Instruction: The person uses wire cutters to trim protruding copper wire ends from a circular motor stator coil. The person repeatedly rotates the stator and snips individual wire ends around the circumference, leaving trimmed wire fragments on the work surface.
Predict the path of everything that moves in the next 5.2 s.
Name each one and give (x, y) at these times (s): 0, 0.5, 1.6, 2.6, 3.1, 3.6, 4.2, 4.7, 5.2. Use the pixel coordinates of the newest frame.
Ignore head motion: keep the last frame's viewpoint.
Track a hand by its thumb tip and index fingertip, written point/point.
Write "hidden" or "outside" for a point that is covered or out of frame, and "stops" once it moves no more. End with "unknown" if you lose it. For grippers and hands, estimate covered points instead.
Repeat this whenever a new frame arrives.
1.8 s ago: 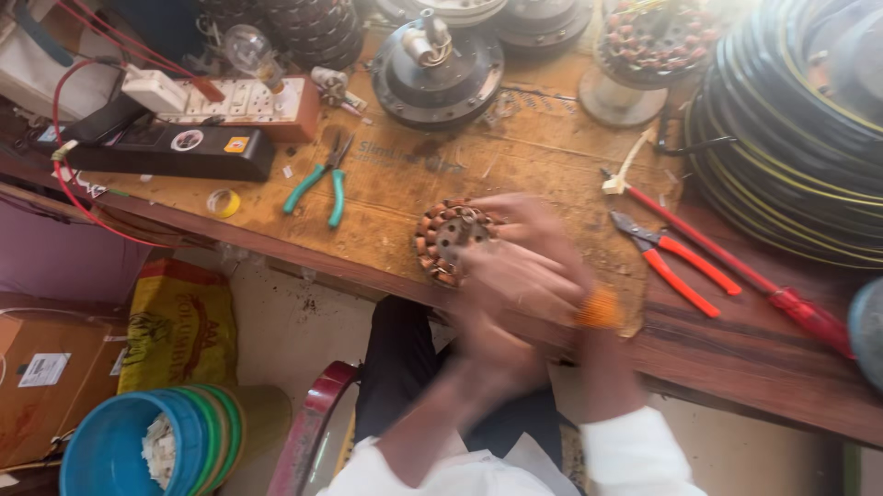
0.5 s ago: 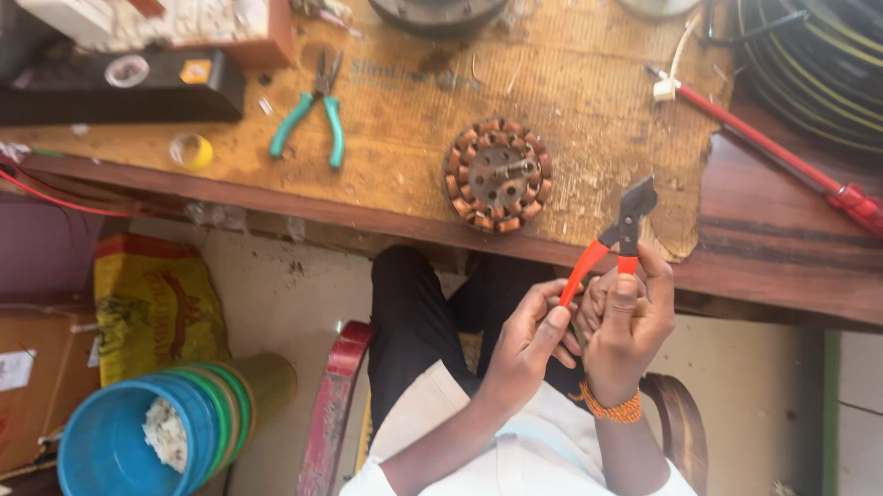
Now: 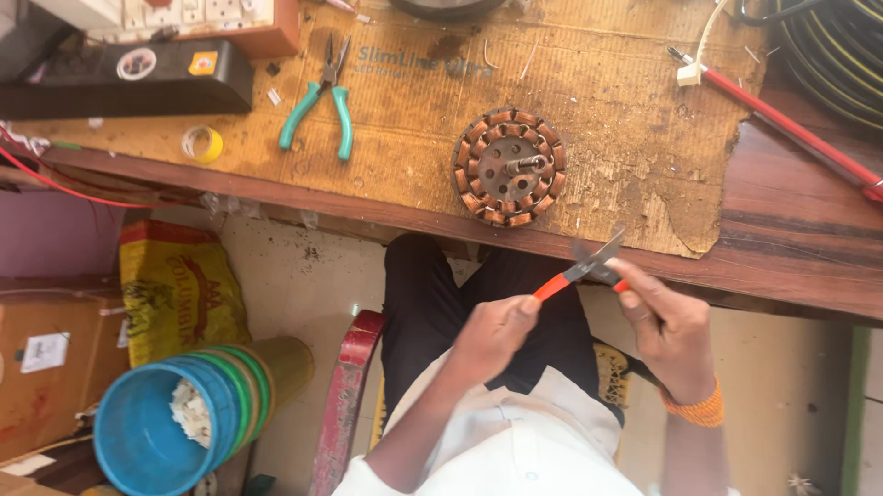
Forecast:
round motor stator with copper coils: (509, 168) (526, 178) (548, 178) (565, 180) (565, 180) (565, 180) (558, 184) (555, 188) (548, 194)
orange-handled wire cutters: (586, 280) (517, 296) (551, 275) (545, 273) (547, 287) (552, 287) (539, 273) (537, 281) (525, 282)
left hand: (533, 301)/(528, 334) (588, 184)/(599, 109) (587, 151)/(568, 118) (499, 206)/(491, 178) (498, 339)/(483, 319) (532, 251)/(513, 182) (596, 179)/(601, 143) (601, 181)/(604, 136) (584, 174)/(605, 153)
right hand: (618, 292)/(618, 258) (552, 309)/(532, 283) (599, 300)/(568, 281) (568, 307)/(559, 276) (551, 305)/(507, 292) (557, 306)/(497, 278) (514, 307)/(485, 296) (507, 306)/(503, 307) (523, 302)/(530, 266)

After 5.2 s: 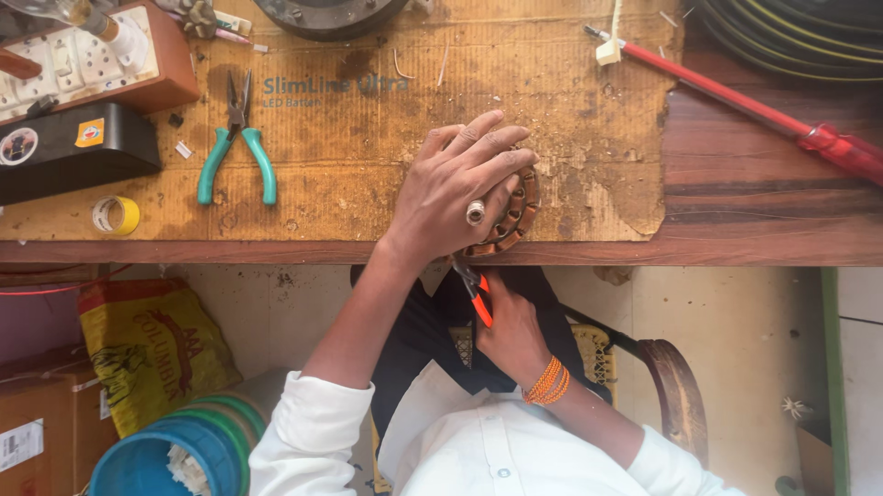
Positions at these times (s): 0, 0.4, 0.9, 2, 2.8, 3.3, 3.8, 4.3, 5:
orange-handled wire cutters: (477, 295) (523, 328) (549, 288) (500, 285) (492, 293) (495, 298) (484, 304) (480, 299) (481, 293)
left hand: (510, 179)/(527, 153) (518, 202)/(503, 116) (498, 333)/(532, 340) (531, 182)/(516, 129) (521, 191)/(536, 147) (424, 271)/(418, 254) (465, 363)/(453, 359) (507, 258)/(471, 155) (524, 173)/(523, 130)
right hand: (484, 307)/(483, 270) (511, 338)/(496, 333) (570, 298)/(540, 275) (544, 297)/(517, 307) (512, 296)/(513, 296) (517, 336)/(496, 296) (498, 326)/(455, 319) (477, 326)/(444, 315) (458, 319)/(468, 323)

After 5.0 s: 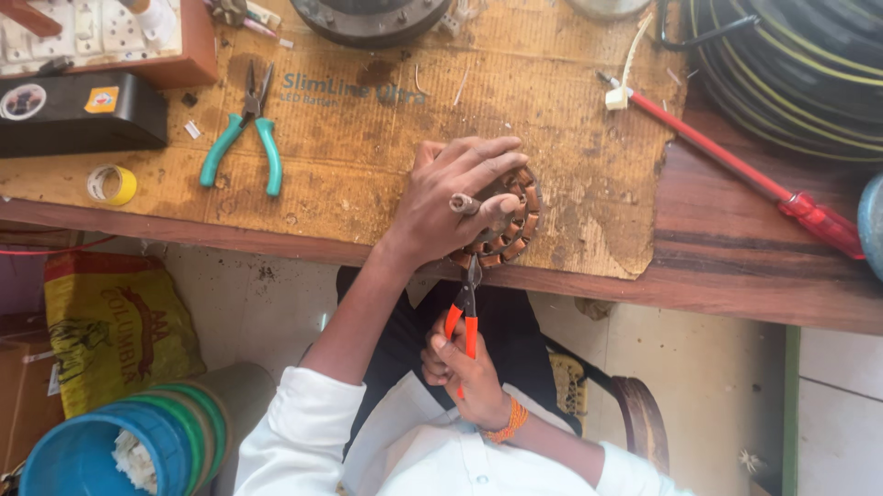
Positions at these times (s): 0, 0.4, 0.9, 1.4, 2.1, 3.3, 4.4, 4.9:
orange-handled wire cutters: (464, 316) (476, 310) (543, 357) (581, 321) (500, 320) (501, 318) (506, 314) (495, 309)
left hand: (521, 203)/(524, 163) (509, 188)/(514, 154) (493, 254)/(475, 194) (533, 364)/(561, 350) (464, 279)/(432, 194) (547, 229)/(550, 184) (459, 360)/(459, 356) (456, 367)/(449, 368)
right hand: (438, 338)/(447, 344) (467, 321)/(474, 315) (534, 363)/(517, 354) (591, 322)/(570, 297) (532, 331)/(516, 311) (529, 330)/(534, 314) (529, 344)/(528, 302) (496, 337)/(459, 320)

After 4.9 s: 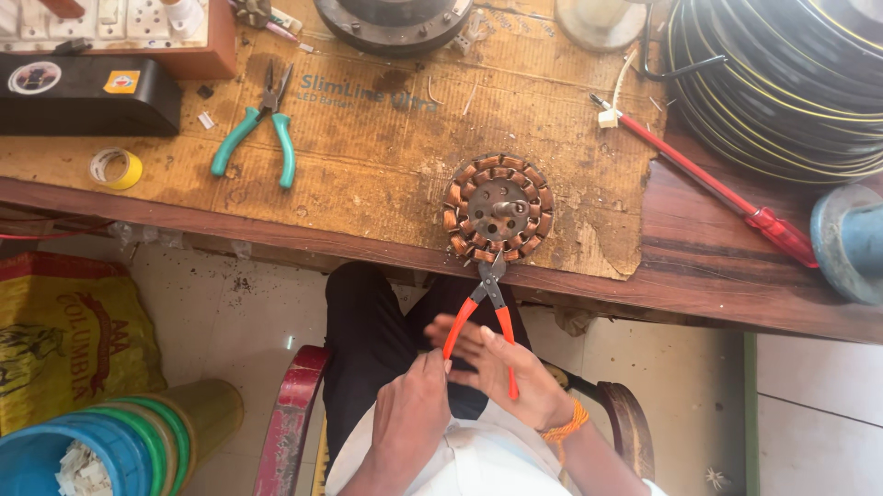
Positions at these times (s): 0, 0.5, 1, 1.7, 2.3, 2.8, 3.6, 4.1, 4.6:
orange-handled wire cutters: (486, 309) (468, 311) (477, 308) (492, 316) (555, 348) (531, 330) (497, 308) (479, 307) (484, 308)
left hand: (445, 366)/(437, 368) (478, 277)/(458, 190) (537, 222)/(532, 174) (536, 202)/(528, 175) (473, 258)/(470, 233) (502, 333)/(499, 370) (539, 203)/(537, 159) (533, 203)/(535, 166) (539, 215)/(540, 179)
right hand: (489, 332)/(451, 318) (461, 338)/(435, 338) (467, 336)/(453, 344) (484, 330)/(486, 319) (548, 364)/(535, 353) (556, 331)/(543, 323) (535, 317)/(505, 323) (498, 312)/(498, 314) (498, 309)/(502, 320)

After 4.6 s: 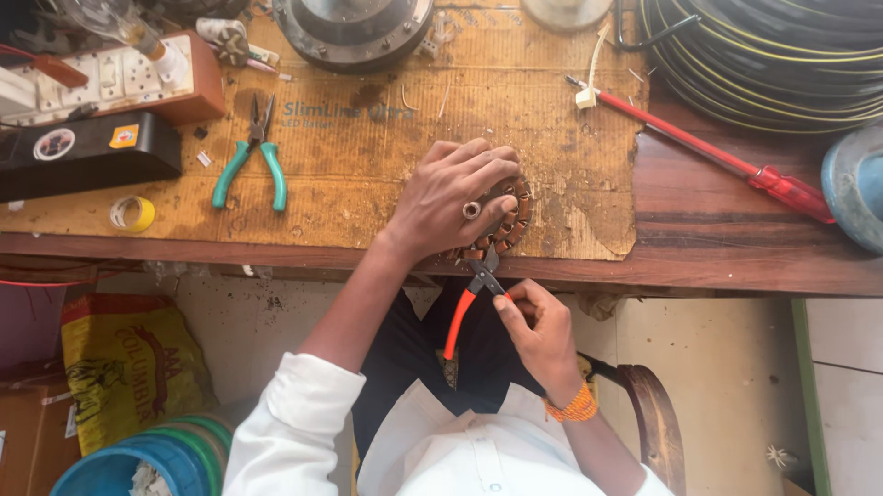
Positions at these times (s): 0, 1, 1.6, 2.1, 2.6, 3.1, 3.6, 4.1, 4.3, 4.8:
orange-handled wire cutters: (484, 300) (470, 306) (460, 299) (468, 304) (480, 305) (523, 340) (551, 307) (499, 316) (495, 315) (480, 311)
left hand: (517, 203)/(514, 168) (438, 346)/(431, 355) (511, 211)/(502, 139) (512, 202)/(504, 151) (499, 189)/(503, 154) (496, 208)/(484, 138) (504, 349)/(531, 349) (432, 322)/(425, 302) (453, 260)/(424, 187) (504, 195)/(496, 153)
right hand: (497, 300)/(504, 311) (467, 318)/(433, 321) (449, 321)/(434, 319) (445, 331)/(449, 326) (471, 316)/(472, 307) (515, 352)/(493, 363) (560, 309)/(541, 299) (533, 322)/(519, 310) (529, 319)/(512, 308) (515, 317)/(492, 310)

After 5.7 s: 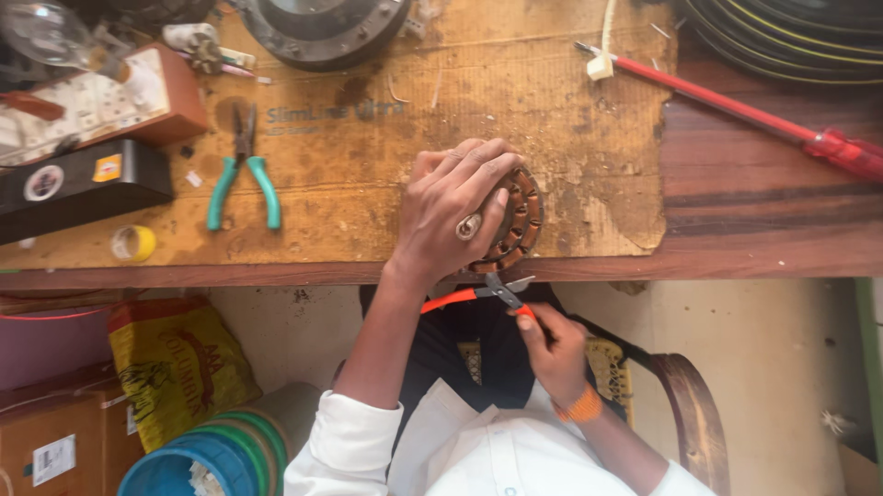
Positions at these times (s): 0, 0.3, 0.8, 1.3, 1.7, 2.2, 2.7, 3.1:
round motor stator with copper coils: (488, 216) (478, 222) (474, 212) (474, 212) (474, 212) (480, 209) (478, 200) (481, 198)
orange-handled wire cutters: (493, 306) (483, 306) (485, 305) (495, 306) (479, 307) (475, 313) (484, 309) (498, 296)
left hand: (503, 191)/(517, 152) (487, 201)/(511, 161) (421, 307)/(413, 287) (478, 368)/(464, 345) (442, 327)/(408, 282) (522, 210)/(515, 141) (503, 181)/(500, 133) (499, 175)/(509, 137)
right hand: (518, 310)/(513, 307) (524, 320)/(510, 318) (531, 335)/(504, 314) (500, 322)/(479, 304) (479, 323)/(448, 316) (460, 349)/(449, 334) (460, 331)/(469, 336) (487, 312)/(490, 304)

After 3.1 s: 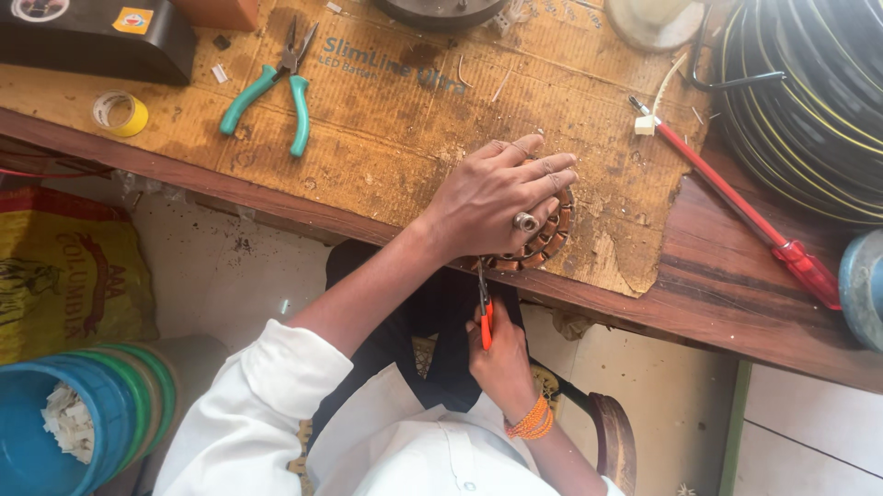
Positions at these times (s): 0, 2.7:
round motor stator with copper coils: (515, 216) (506, 247)

